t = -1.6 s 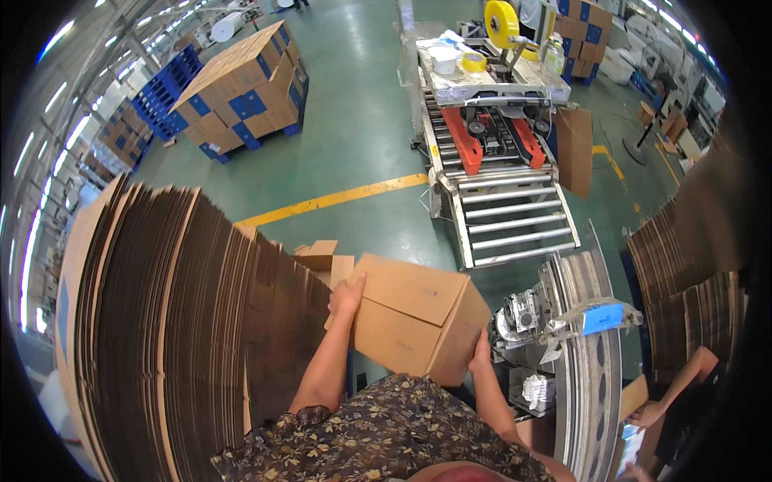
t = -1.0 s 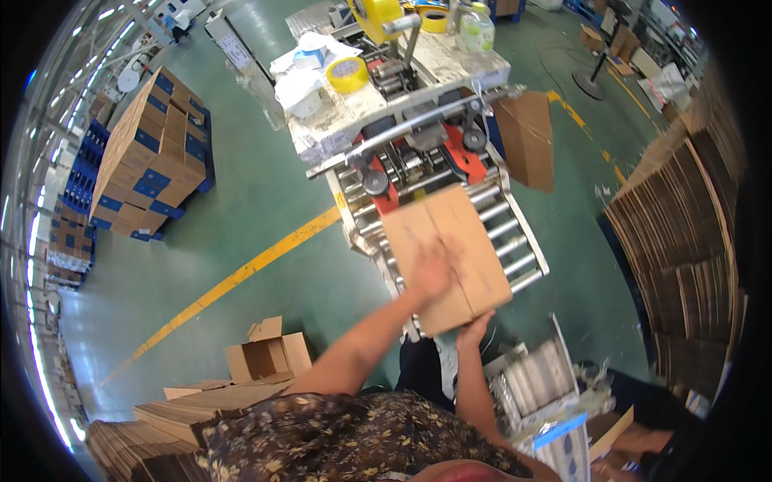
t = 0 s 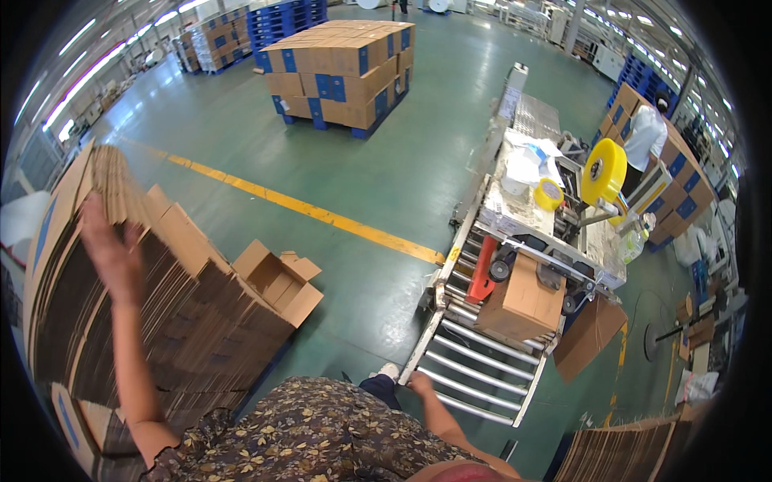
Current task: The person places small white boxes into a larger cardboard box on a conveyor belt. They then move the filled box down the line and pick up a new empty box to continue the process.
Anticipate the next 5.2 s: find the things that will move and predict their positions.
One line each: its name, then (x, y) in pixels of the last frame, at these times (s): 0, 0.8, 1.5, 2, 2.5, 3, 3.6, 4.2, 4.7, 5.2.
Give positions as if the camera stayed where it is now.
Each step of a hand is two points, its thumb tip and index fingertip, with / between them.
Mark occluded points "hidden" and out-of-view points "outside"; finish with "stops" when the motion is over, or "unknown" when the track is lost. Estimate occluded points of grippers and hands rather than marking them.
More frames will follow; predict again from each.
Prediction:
brown cardboard box with blue label: (54, 229) (31, 292) outside outside outside outside outside outside outside outside
left hand: (128, 223)/(101, 195) (50, 305)/(42, 293) outside outside outside outside outside outside outside outside
right hand: (405, 379)/(408, 379) (282, 442)/(293, 436) outside unknown

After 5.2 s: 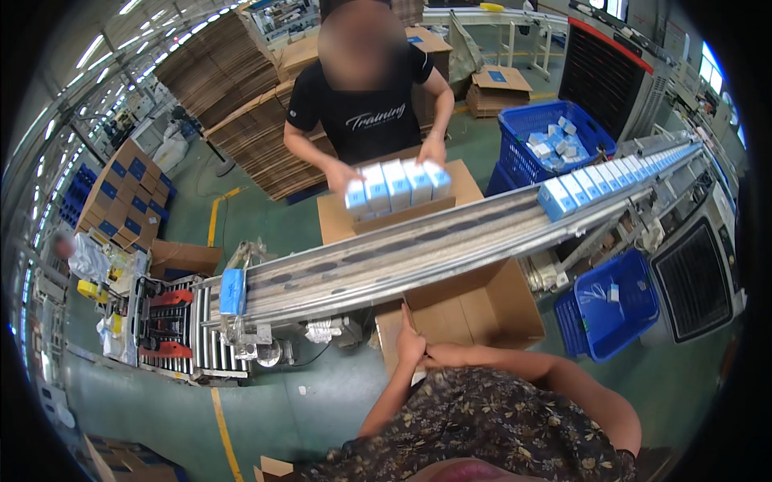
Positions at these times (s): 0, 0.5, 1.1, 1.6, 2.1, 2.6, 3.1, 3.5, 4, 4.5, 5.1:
left hand: (425, 329)/(401, 306) (392, 343)/(370, 340) (415, 338)/(398, 320) (421, 352)/(399, 349) (423, 353)/(396, 348) (424, 353)/(396, 348) (425, 353)/(397, 349) (424, 353)/(396, 349) (422, 353)/(396, 350) (414, 353)/(389, 347) (412, 356)/(388, 349)
right hand: (423, 364)/(423, 351) (522, 304)/(522, 285) (515, 317)/(526, 286) (516, 319)/(527, 290) (517, 319)/(528, 289) (518, 320)/(529, 289) (519, 321)/(529, 290) (518, 320)/(529, 289) (517, 319)/(528, 289) (514, 321)/(526, 293) (517, 314)/(527, 293)

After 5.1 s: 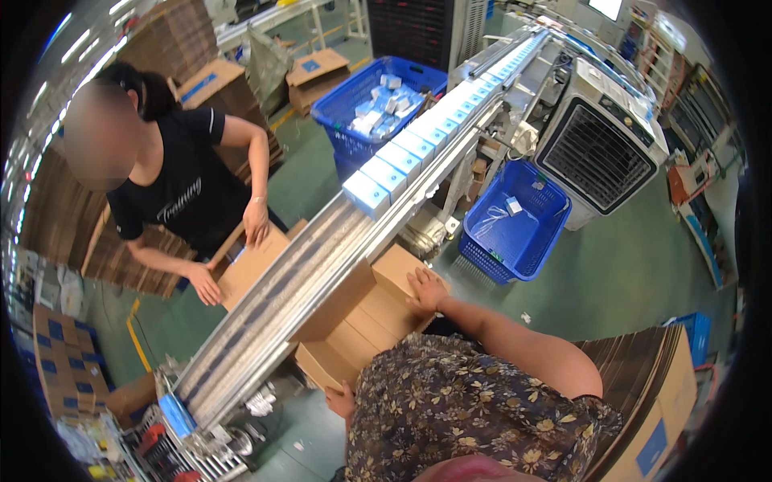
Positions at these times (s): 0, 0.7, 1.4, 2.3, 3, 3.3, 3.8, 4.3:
brown cardboard box with blue label: (362, 319) (373, 333) stops
row of five white and blue boxes: (397, 165) (371, 173) (305, 328) (380, 339) stops
row of five white and blue boxes: hidden (426, 134) (426, 134) (426, 134) (337, 229) (298, 263) (349, 327) (367, 325)
left hand: (344, 383)/(323, 387) (331, 270)/(323, 265) (309, 362)/(251, 361) (346, 361)/(346, 359) (316, 258)/(290, 272) (271, 299)/(232, 315) (367, 369)/(347, 355) (362, 351)/(354, 332)
right hand: (409, 298)/(409, 273) (396, 163)/(409, 141) (377, 278)/(381, 237) (424, 197)/(422, 188) (358, 203)/(373, 183) (334, 231)/(343, 193) (404, 310)/(410, 291) (371, 318)/(384, 300)

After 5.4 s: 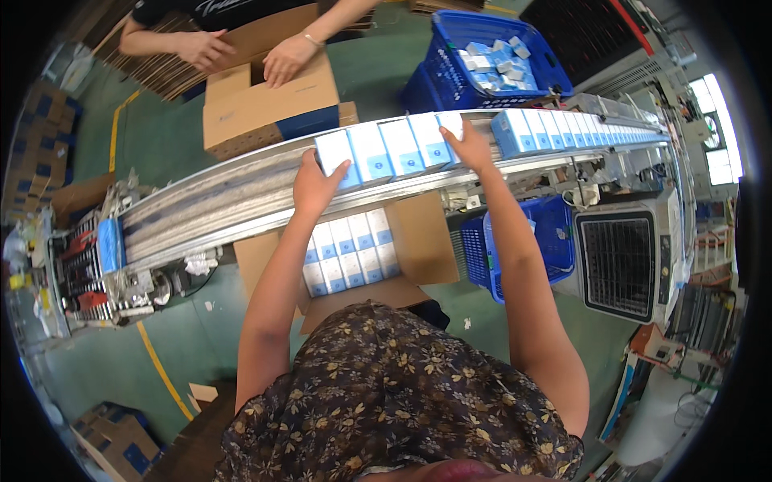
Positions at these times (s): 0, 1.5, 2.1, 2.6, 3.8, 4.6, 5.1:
row of five white and blue boxes: (393, 148) (353, 277) stops
row of five white and blue boxes: (538, 130) (476, 137) (357, 149) (340, 242) stops
row of five white and blue boxes: hidden (524, 129) (524, 129) (524, 129) (524, 129) (358, 150) (334, 251)
left hand: (347, 165)/(316, 155) (365, 242)/(365, 235) (310, 173)/(268, 160) (320, 297)/(299, 271) (301, 237)/(299, 246) (316, 169)/(281, 165) (264, 284)/(238, 264)
right hand: (441, 130)/(459, 122) (516, 138)/(528, 134) (415, 143)/(442, 122) (398, 280)/(407, 250) (387, 256)/(383, 244) (404, 143)/(431, 120) (406, 247)/(431, 211)

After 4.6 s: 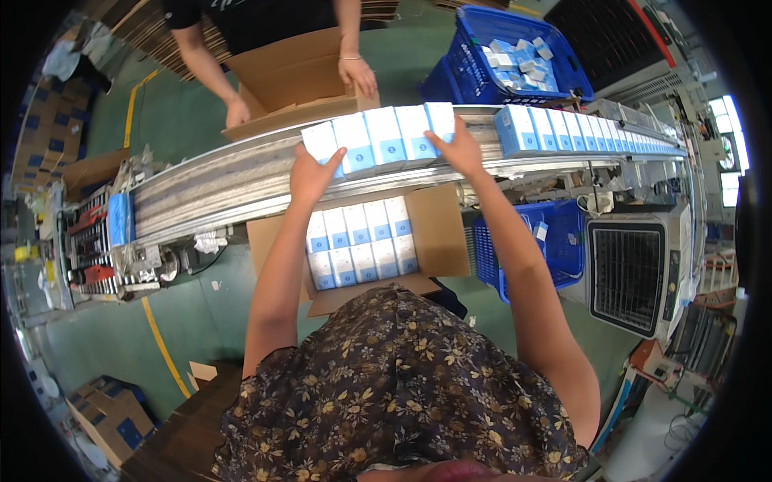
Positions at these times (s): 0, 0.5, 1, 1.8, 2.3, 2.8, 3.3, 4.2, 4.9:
brown cardboard box with blue label: (359, 247) (359, 247) (359, 247) (359, 247) (359, 247) (359, 247) (354, 248) (300, 263) (197, 342)
row of five white and blue boxes: (381, 137) (352, 234) (366, 264) (366, 269) (366, 269) (366, 269) (369, 270) hidden hidden
row of five white and blue boxes: (540, 129) (540, 129) (540, 129) (379, 138) (325, 235) (338, 232) (328, 240) hidden hidden
left hand: (339, 152)/(303, 145) (278, 261)/(254, 240) (313, 282)/(308, 285) (349, 152)/(312, 149) (322, 257)/(287, 243) (323, 228)/(310, 236) (322, 267)/(307, 248) (259, 260)/(249, 267) (189, 363)/(204, 369)
right hand: (429, 134)/(456, 114) (424, 236)/(452, 202) (435, 236)/(434, 229) (435, 133)/(455, 123) (410, 241)/(439, 214) (392, 213)/(423, 196) (429, 277)/(438, 242) (378, 234)/(380, 220) (215, 279)/(228, 284)

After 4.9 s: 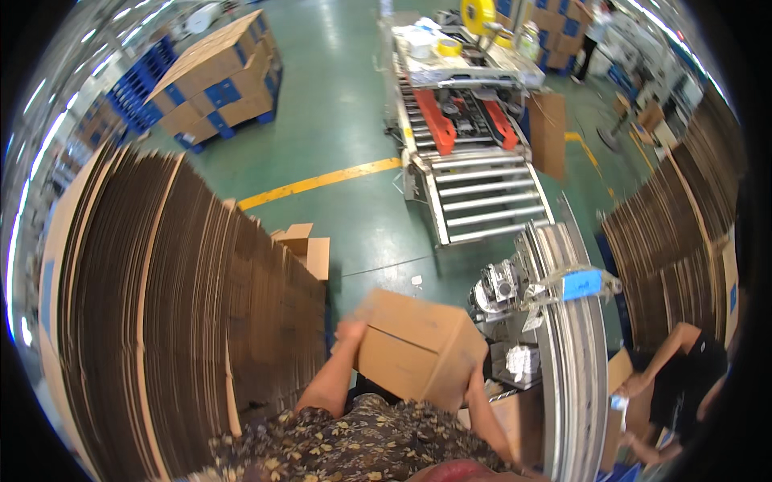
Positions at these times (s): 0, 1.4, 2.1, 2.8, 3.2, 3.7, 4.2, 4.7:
brown cardboard box with blue label: (419, 349) (490, 115) (461, 107) (461, 107) hidden hidden hidden hidden
flat cardboard box with blue label: (58, 265) hidden (54, 321) (65, 291) (114, 286) (494, 461) outside outside
left hand: (372, 309)/(357, 315) (451, 164)/(449, 156) (73, 250)/(52, 264) (77, 307)/(72, 306) outside outside outside outside
right hand: (479, 359)/(464, 360) (527, 172)/(521, 179) (425, 243)/(427, 246) (389, 340)/(393, 332) (440, 404)/(445, 392) outside outside outside

